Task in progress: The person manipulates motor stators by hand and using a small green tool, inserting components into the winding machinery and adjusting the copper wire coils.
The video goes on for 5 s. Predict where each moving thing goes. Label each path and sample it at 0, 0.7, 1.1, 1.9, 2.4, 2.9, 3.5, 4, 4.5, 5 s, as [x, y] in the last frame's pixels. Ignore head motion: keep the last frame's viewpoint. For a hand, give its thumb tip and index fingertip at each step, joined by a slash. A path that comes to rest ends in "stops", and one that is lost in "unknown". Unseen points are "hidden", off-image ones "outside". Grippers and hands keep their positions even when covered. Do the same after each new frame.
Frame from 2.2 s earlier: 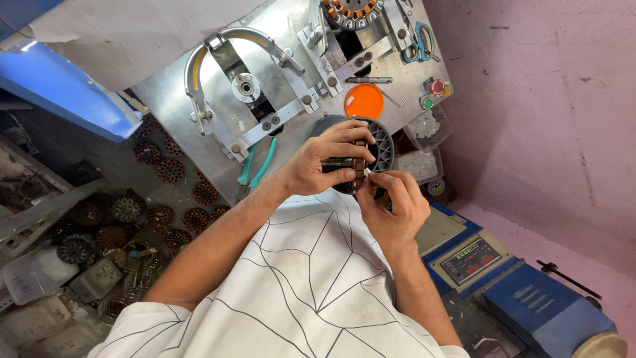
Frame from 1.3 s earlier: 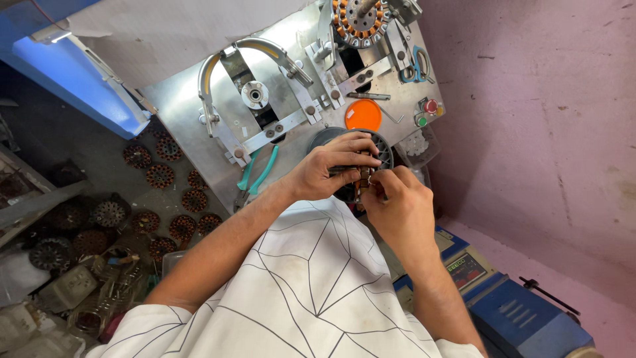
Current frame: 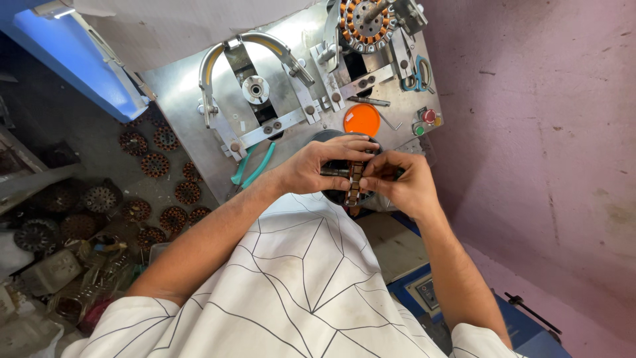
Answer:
green-handled screwdriver: hidden [433, 184] [390, 186] [415, 209] [406, 224] [381, 230] [396, 219] [426, 195] [400, 188] [415, 178]
left hand: [350, 192]/[369, 159] [355, 213]/[373, 143] [362, 209]/[373, 142] [367, 207]/[380, 145] [371, 209]/[394, 160] [361, 187]/[381, 172] [360, 189]/[379, 174] [365, 179]/[384, 171] [367, 177]/[385, 167] [365, 218]/[403, 167]
right hand: [364, 183]/[368, 175] [446, 184]/[458, 180] [369, 186]/[418, 169] [392, 203]/[460, 211] [384, 211]/[437, 233] [372, 213]/[393, 227] [384, 205]/[398, 220] [402, 190]/[450, 192] [388, 186]/[409, 188] [380, 129]/[382, 122]

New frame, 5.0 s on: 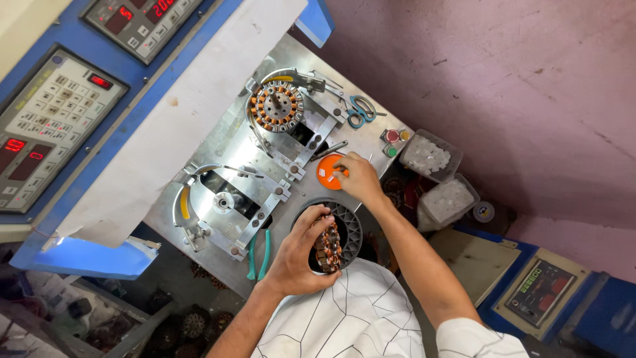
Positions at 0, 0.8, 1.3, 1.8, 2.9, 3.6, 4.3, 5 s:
copper-wound motor stator with shaft: [327, 245] [333, 242] [317, 236] [317, 236] [323, 250] [322, 253] [319, 248] [319, 242]
green-handled screwdriver: [360, 216] [385, 187] [377, 274] [357, 286] [343, 282] [344, 243] [356, 232] [354, 228]
small white insulation piece: hidden [358, 183] [351, 267] [323, 279] [324, 257] [325, 254] [331, 251] hidden
left hand: [338, 272]/[333, 219] [358, 264]/[341, 222] [340, 272]/[341, 268] [317, 283]/[316, 276] [316, 264]/[320, 244] [316, 257]/[319, 241] [322, 281]/[321, 236] [321, 277]/[320, 231]
right hand: [336, 172]/[335, 166] [362, 189]/[369, 178] [355, 265]/[357, 261] [331, 279]/[331, 272] [325, 261]/[327, 259] [331, 257]/[329, 249] [334, 248]/[336, 244] [334, 245]/[335, 240]

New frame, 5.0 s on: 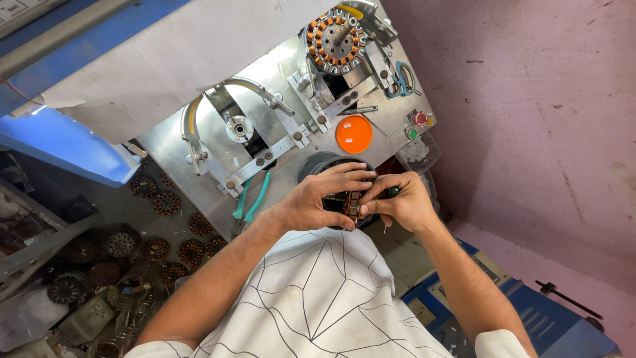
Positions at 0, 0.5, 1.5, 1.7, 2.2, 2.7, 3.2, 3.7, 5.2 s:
copper-wound motor stator with shaft: [354, 198] [351, 197] [349, 198] [345, 193] [343, 198] [344, 198] [345, 197] [342, 199] [319, 218]
green-handled screwdriver: [391, 195] [390, 208] [417, 210] [407, 223] [383, 241] [391, 213] [407, 189] [392, 183] [358, 75]
left hand: [350, 233]/[368, 187] [354, 230]/[369, 185] [360, 237]/[372, 173] [354, 232]/[370, 175] [347, 209]/[363, 192] [351, 206]/[367, 190] [353, 200]/[363, 169] [353, 198]/[358, 164] [365, 218]/[365, 159]
right hand: [363, 205]/[365, 201] [361, 207]/[364, 201] [430, 205]/[444, 196] [389, 220]/[437, 217] [371, 230]/[404, 249] [377, 211]/[399, 201] [386, 192]/[429, 164] [381, 193]/[404, 172] [323, 74]/[374, 29]

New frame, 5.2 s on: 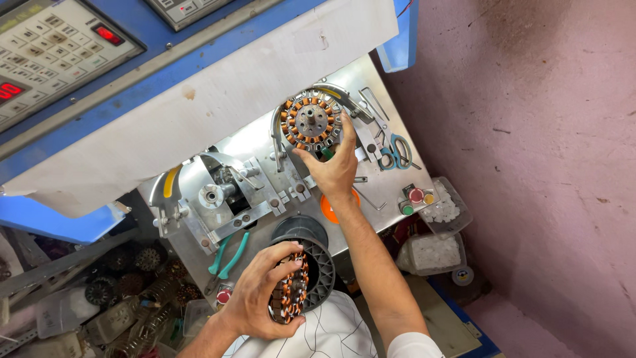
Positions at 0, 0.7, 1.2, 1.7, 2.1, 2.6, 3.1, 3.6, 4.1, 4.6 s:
copper-wound motor stator with shaft: [289, 286] [290, 280] [304, 262] [316, 240] [316, 240] [316, 240] [313, 264] [327, 274] [332, 277] [332, 282]
green-handled screwdriver: [328, 154] [355, 184] [366, 268] outside outside outside [294, 351] [283, 351] [293, 320] [326, 305]
small white insulation piece: [333, 208] [333, 208] [341, 253] [351, 312] [326, 308] [297, 302] [304, 291] [307, 299] [314, 298] [321, 298]
left hand: [301, 319]/[298, 262] [305, 316]/[302, 264] [314, 355]/[304, 288] outside outside [268, 347]/[267, 341] [259, 320]/[272, 290] [266, 317]/[276, 299] [271, 309]/[278, 298] [265, 324]/[276, 302]
right hand: [295, 150]/[344, 112] [341, 179]/[351, 168] [344, 223]/[344, 220] outside outside [280, 344]/[284, 341] [280, 324]/[282, 324] [276, 322]/[277, 324] [284, 323]/[288, 310] [299, 314]/[301, 306]

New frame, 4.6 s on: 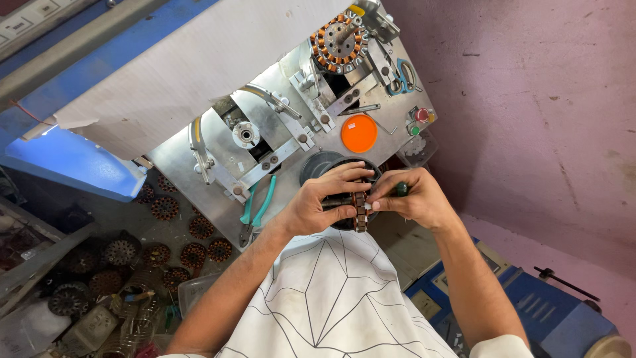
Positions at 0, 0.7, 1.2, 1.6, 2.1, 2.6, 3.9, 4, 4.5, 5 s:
copper-wound motor stator with shaft: [360, 202] [356, 200] [346, 188] [347, 191] [359, 199] stops
green-handled screwdriver: [399, 190] [393, 185] [394, 194] [435, 203] [416, 238] [396, 237] [413, 217] [425, 223] [418, 188] [449, 198]
left hand: [355, 214]/[367, 188] [355, 216]/[366, 184] [355, 211]/[365, 170] [372, 229]/[381, 168] [372, 222]/[389, 177] [369, 221]/[386, 177] [365, 212]/[382, 192] [362, 208]/[379, 190] [362, 207]/[374, 179] [361, 204]/[374, 176]
right hand: [374, 206]/[374, 199] [366, 203]/[371, 196] [381, 194]/[389, 167] [428, 207]/[465, 187] [391, 228]/[448, 238] [377, 226]/[415, 238] [393, 214]/[432, 211] [402, 215]/[447, 215] [395, 193]/[435, 171] [435, 199]/[460, 192]

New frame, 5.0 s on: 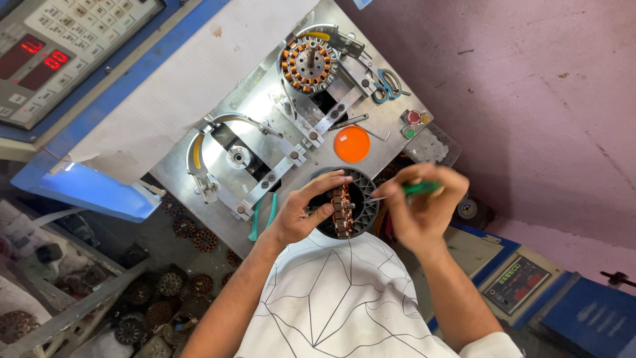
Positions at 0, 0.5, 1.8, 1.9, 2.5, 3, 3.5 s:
green-handled screwdriver: [409, 190] hidden [380, 248] [376, 254] [374, 244] [367, 248] [361, 235]
small white insulation piece: [344, 138] hidden [343, 235] [342, 235] [350, 220] [352, 221] hidden
left hand: [336, 208]/[343, 180] [328, 195]/[332, 173] [339, 244]/[340, 234] [336, 242]/[336, 233] [332, 224]/[343, 197] [339, 232]/[345, 208] [340, 223]/[348, 207]
right hand: [397, 193]/[419, 183] [344, 141]/[345, 137] [351, 236]/[352, 232] [347, 243]/[350, 236] [351, 225]/[357, 221] [349, 228]/[353, 225] [351, 231]/[351, 224]

